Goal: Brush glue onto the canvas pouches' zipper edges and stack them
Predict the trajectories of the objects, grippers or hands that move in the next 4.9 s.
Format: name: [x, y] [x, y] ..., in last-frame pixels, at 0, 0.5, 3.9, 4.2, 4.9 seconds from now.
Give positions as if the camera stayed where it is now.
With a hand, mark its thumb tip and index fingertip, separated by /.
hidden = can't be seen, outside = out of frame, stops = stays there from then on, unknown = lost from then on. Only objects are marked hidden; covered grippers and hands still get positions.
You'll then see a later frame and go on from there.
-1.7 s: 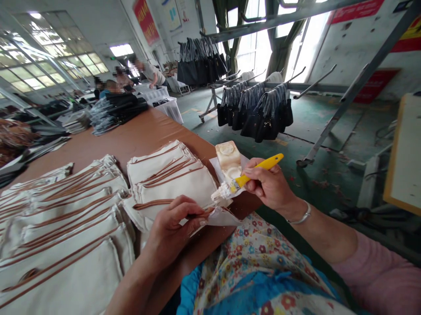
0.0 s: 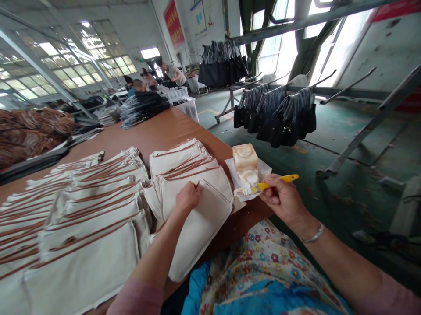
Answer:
yellow glue brush: [264, 185] [240, 177] hidden [251, 193] [302, 194]
cream canvas pouch with brown zipper: [196, 226] [206, 227] hidden [111, 193] [111, 193]
cream canvas pouch with brown zipper: [184, 184] [184, 184] [184, 184] [184, 184] [202, 197]
left hand: [201, 187]/[197, 191] [218, 203]/[213, 203] unknown
right hand: [266, 181]/[271, 187] [238, 173]/[240, 179] unknown

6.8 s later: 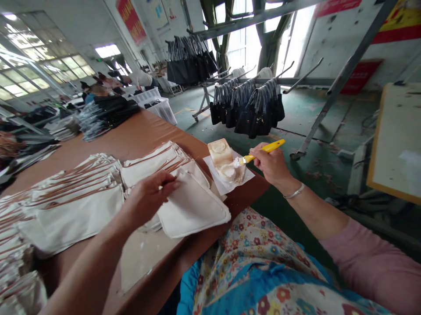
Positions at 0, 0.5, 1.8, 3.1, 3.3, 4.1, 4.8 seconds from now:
yellow glue brush: [257, 154] [236, 162] [212, 167] [217, 191] [235, 176] [230, 184] [235, 168]
cream canvas pouch with brown zipper: [191, 208] [161, 235] [189, 232] [183, 228] [161, 240] [63, 236] [63, 236]
cream canvas pouch with brown zipper: [160, 189] [160, 189] [160, 189] [160, 189] [160, 189] [172, 194] [181, 210]
left hand: [179, 185]/[175, 189] [129, 200]/[133, 214] [190, 205]/[192, 198] [190, 228]/[192, 223] [129, 241]/[127, 237] [170, 171]/[169, 171] [191, 186]/[193, 187]
right hand: [252, 151]/[256, 157] [232, 166]/[232, 168] [208, 165]/[211, 170] [212, 185]/[218, 187] [228, 172]/[232, 176] [229, 176]/[233, 181] [233, 161]/[236, 165]

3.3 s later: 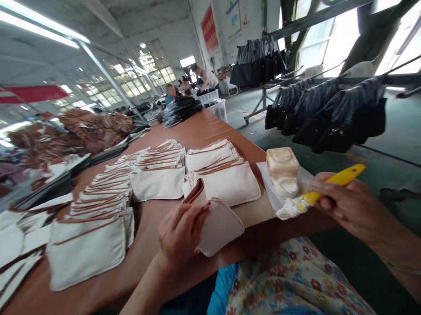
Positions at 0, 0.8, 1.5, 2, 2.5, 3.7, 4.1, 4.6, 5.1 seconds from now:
yellow glue brush: [319, 192] [303, 199] [319, 182] [315, 180] [315, 185] [338, 195] [304, 189] [282, 184] [297, 178]
cream canvas pouch with brown zipper: [214, 223] [151, 190] stops
cream canvas pouch with brown zipper: [230, 186] [225, 188] [235, 206] [250, 236] [259, 232] [230, 225] [236, 231] [248, 235] [256, 239]
left hand: [202, 214]/[203, 210] [226, 165]/[225, 165] [251, 185]/[250, 187] [259, 201]/[257, 203] [262, 222]/[266, 219] [215, 190]/[210, 192] [243, 193]/[237, 197] [257, 205]/[255, 205] [260, 212]/[259, 213]
right hand: [309, 185]/[313, 191] [304, 189]/[307, 197] [320, 174]/[322, 180] [309, 174]/[308, 181] [313, 177]/[319, 183] [338, 186]/[352, 200] [301, 182]/[308, 189] [280, 178]/[283, 185] [295, 172]/[296, 181]

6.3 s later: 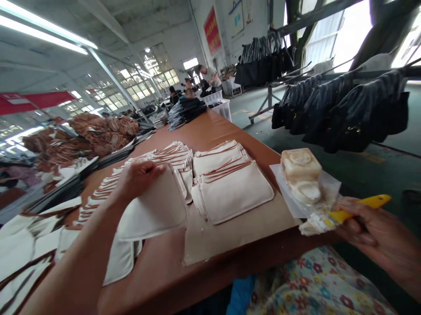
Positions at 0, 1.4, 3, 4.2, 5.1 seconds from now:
yellow glue brush: hidden [356, 184] [338, 180] [313, 192] [328, 193]
cream canvas pouch with brown zipper: [155, 206] [181, 206] stops
cream canvas pouch with brown zipper: [236, 192] [271, 237] [213, 228] [258, 252] [270, 261]
left hand: [162, 169]/[155, 176] [290, 211]/[282, 211] [225, 196]/[220, 195] [271, 221]/[267, 222] [292, 241]/[286, 239]

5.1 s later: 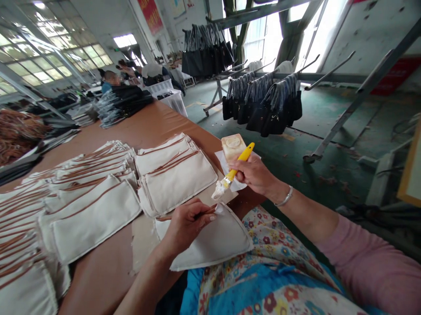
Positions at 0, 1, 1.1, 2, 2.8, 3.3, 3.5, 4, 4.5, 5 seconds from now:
yellow glue brush: [234, 171] [258, 176] [258, 176] [261, 175] [274, 186] [272, 186] [277, 186] [259, 168] [243, 166] [237, 176]
cream canvas pouch with brown zipper: [210, 238] [84, 211] [70, 223] [93, 229] stops
cream canvas pouch with brown zipper: [181, 179] [181, 179] [181, 179] [185, 180] [188, 205] [185, 205] [189, 200] [196, 211] [206, 228] [211, 228]
left hand: [215, 215]/[215, 216] [68, 161]/[58, 172] [80, 173]/[66, 185] [191, 163]/[189, 161] [179, 190]/[176, 191] [190, 180]/[188, 179] [196, 176]/[193, 170] [207, 182]/[205, 186] [212, 195]/[213, 195] [216, 205]/[218, 205]
right hand: [229, 169]/[235, 171] [258, 168]/[268, 175] unknown

